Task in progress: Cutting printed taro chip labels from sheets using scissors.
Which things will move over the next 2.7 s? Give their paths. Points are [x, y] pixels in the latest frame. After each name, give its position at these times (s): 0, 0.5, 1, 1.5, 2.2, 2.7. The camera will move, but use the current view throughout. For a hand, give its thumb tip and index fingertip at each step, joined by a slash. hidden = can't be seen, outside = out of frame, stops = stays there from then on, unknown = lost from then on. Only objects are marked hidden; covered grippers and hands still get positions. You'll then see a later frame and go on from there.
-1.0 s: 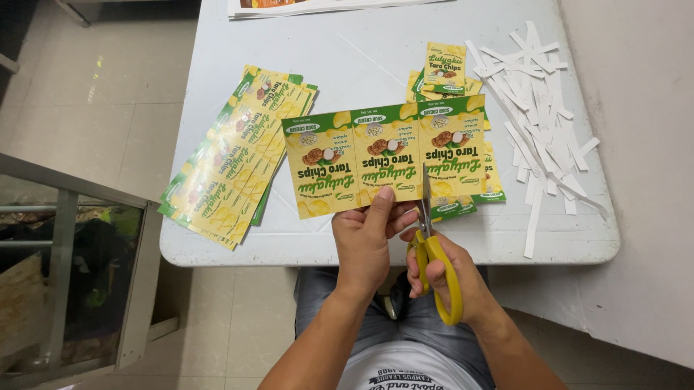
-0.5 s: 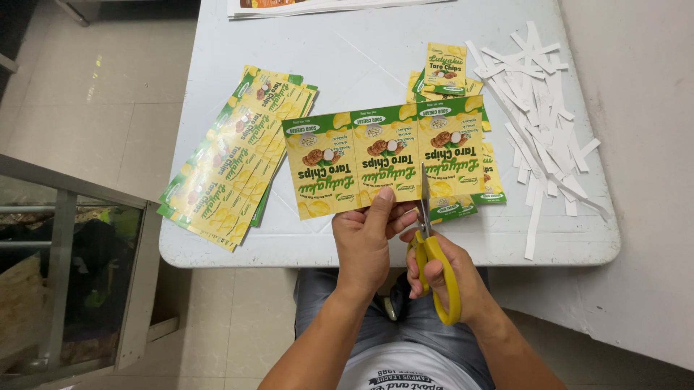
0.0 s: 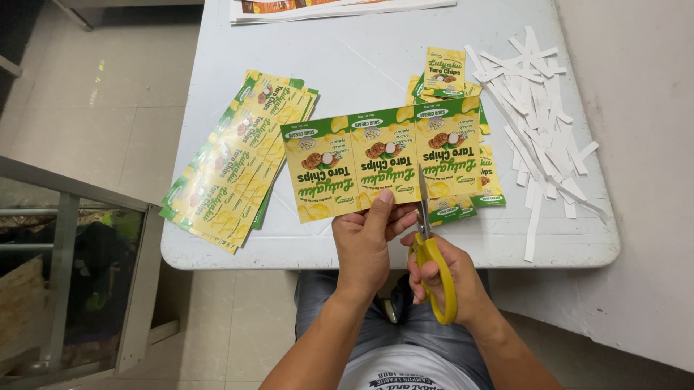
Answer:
yellow-handled scissors: [427, 248] [427, 246] [433, 242] [434, 241] [440, 230] [438, 230]
strip of three taro chip labels: [384, 159] [383, 158] [394, 170] [395, 170] [401, 182] [401, 181]
left hand: [388, 192]/[402, 208] [388, 192]/[402, 205] [396, 202]/[410, 210] [397, 203]/[408, 205] [402, 222]/[403, 224] [401, 212]/[404, 230]
right hand: [428, 267]/[401, 247] [421, 264]/[403, 246] [436, 262]/[409, 251] [433, 261]/[409, 245] [440, 240]/[415, 258] [436, 249]/[411, 239]

